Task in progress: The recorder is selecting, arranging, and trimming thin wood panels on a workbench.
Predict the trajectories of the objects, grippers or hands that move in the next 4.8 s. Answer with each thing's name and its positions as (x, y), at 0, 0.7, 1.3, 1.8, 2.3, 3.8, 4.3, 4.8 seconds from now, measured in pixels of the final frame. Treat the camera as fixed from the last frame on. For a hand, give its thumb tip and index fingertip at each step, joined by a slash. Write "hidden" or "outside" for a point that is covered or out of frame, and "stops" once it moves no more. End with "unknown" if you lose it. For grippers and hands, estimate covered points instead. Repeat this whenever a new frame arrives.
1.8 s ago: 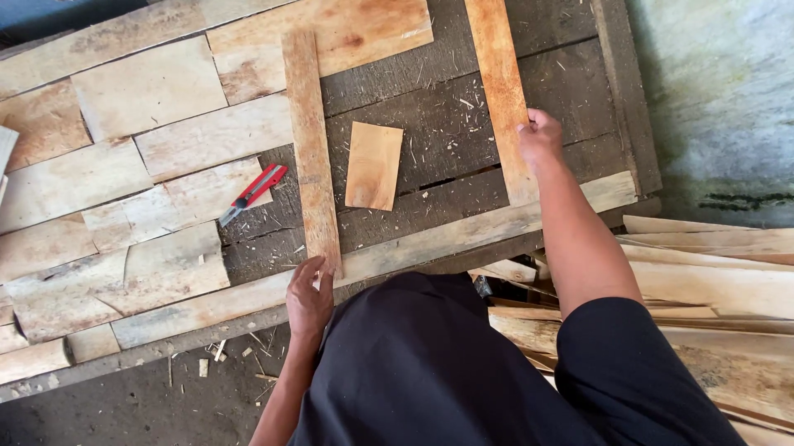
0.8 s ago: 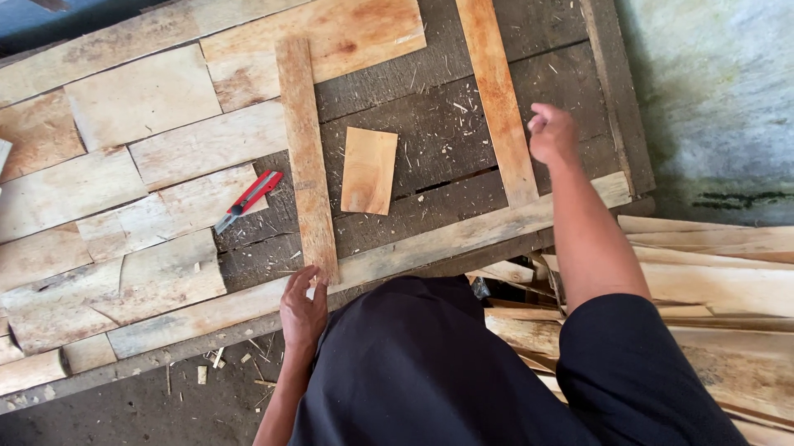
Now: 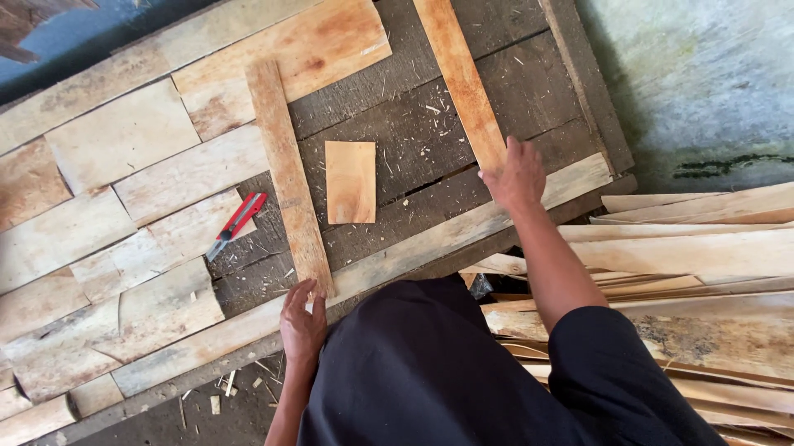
orange-brown wood veneer strip: (460, 74) (496, 57) (482, 20) (482, 18) (484, 9) (485, 27) (535, 51) (531, 46)
right hand: (481, 177)/(512, 138) (521, 163)/(552, 128) (500, 124)/(532, 87) (498, 127)/(531, 95) (499, 116)/(524, 72) (524, 139)/(542, 98) (553, 153)/(576, 115) (547, 146)/(572, 109)

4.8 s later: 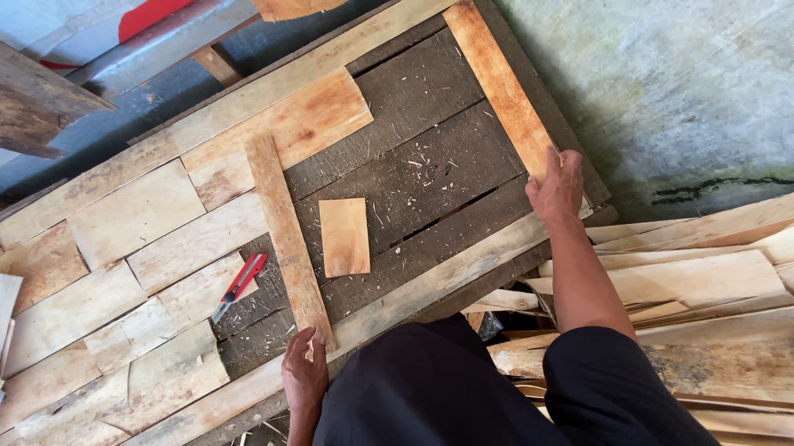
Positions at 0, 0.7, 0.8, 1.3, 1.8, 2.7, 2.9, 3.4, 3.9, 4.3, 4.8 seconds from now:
left hand: (320, 336)/(313, 328) (322, 337)/(314, 329) (322, 338)/(314, 330) (322, 338)/(315, 329) (323, 338)/(316, 326) (338, 356)/(330, 334) (338, 354)/(331, 333) (334, 346)/(326, 331) (343, 263)/(334, 245) (393, 114)/(389, 86) (432, 58)/(419, 10)
right hand: (532, 182)/(551, 146) (529, 184)/(549, 152) (529, 181)/(549, 150) (535, 178)/(550, 155) (497, 176)/(501, 171) (503, 216)/(515, 207) (504, 212)/(514, 205) (536, 180)/(550, 160) (533, 177)/(557, 156) (542, 181)/(565, 161) (542, 180)/(563, 159)

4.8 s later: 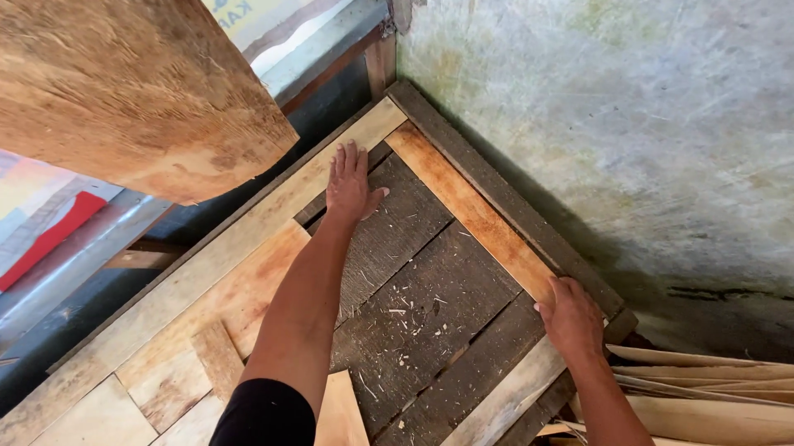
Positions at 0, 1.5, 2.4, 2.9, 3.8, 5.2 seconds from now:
left hand: (386, 192)/(361, 147) (371, 181)/(379, 144) (382, 183)/(389, 144) (381, 186)/(386, 147) (367, 219)/(357, 174) outside
right hand: (538, 304)/(554, 277) (535, 310)/(546, 281) (515, 351)/(524, 330) (517, 356)/(535, 326) (510, 359)/(530, 328) outside

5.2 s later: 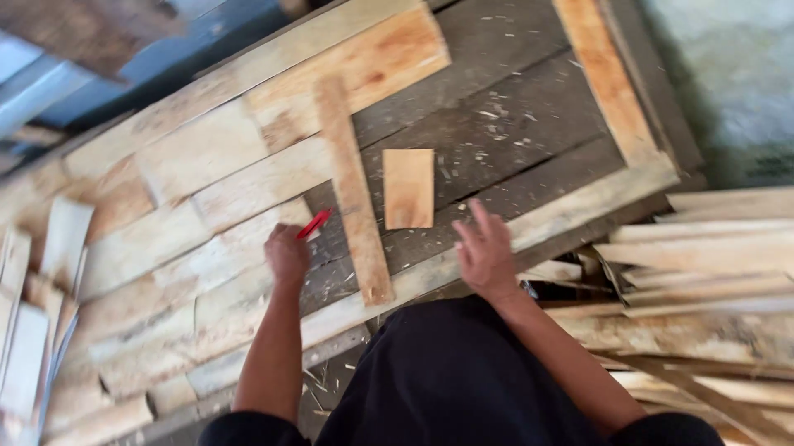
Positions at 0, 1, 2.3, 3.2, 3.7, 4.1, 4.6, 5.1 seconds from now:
orange-brown wood veneer strip: (603, 68) (603, 68) (572, 54) (573, 53) (572, 55) (571, 55) (581, 45) (583, 36)
red utility knife: (311, 225) (613, 179) (618, 169) (605, 175) (598, 178) (603, 189) (614, 107) (620, 102)
left hand: (298, 236)/(304, 234) (575, 163)/(600, 150) (580, 180)/(607, 161) (576, 181)/(606, 160) (575, 182)/(605, 162) (569, 163)/(606, 153) (443, 236)/(445, 212) (366, 264)/(353, 245)
right hand: (460, 242)/(459, 221) (581, 196)/(633, 183) (597, 180)/(636, 175) (591, 185)/(627, 174) (583, 189)/(619, 178) (582, 203)/(620, 188) (600, 132)/(636, 111) (610, 124)/(628, 117)

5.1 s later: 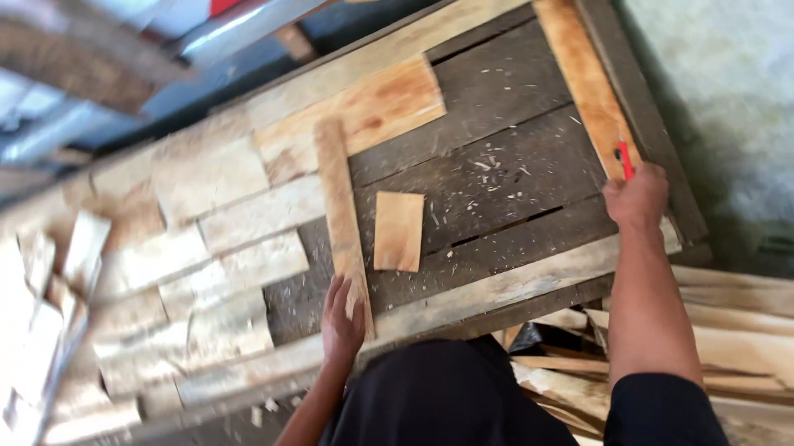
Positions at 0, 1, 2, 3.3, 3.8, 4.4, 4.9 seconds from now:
orange-brown wood veneer strip: (593, 89) (360, 262) (354, 262) stops
red utility knife: (624, 160) (463, 266) (470, 232) (466, 235) (462, 230) (467, 237) (470, 251)
left hand: (359, 300)/(348, 281) (383, 289)/(381, 238) (374, 282)/(363, 240) (455, 257)/(456, 230) stops
right hand: (613, 180)/(631, 175) (461, 285)/(456, 247) (466, 249)/(469, 231) (475, 251)/(468, 221) (471, 242)/(464, 215) (477, 250)/(465, 223) (480, 271)/(469, 242)

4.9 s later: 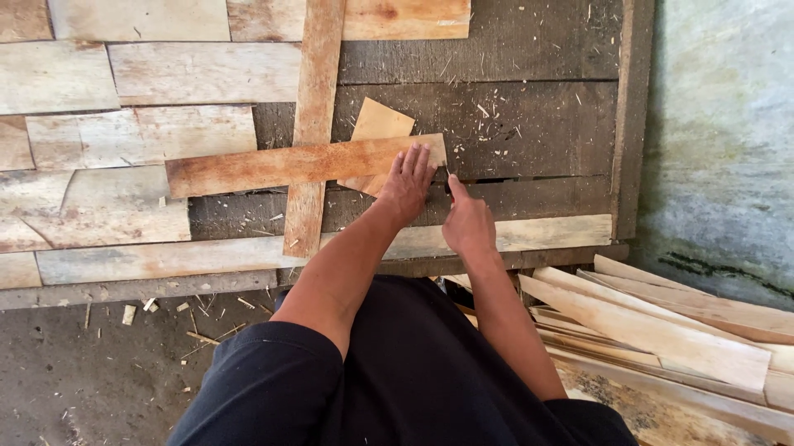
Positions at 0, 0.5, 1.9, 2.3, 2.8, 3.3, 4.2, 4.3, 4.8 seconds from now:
red utility knife: (449, 183) (450, 191) (445, 161) (446, 160) (446, 188) (452, 193) (440, 154) (441, 153) (447, 181)
right hand: (454, 205)/(450, 174) (456, 209)/(454, 177) (450, 176)/(450, 143) (455, 185)/(450, 149) (451, 209)/(449, 177) (458, 222)/(458, 186) (446, 172)/(445, 141) (449, 172)/(448, 141) (452, 205)/(448, 172)

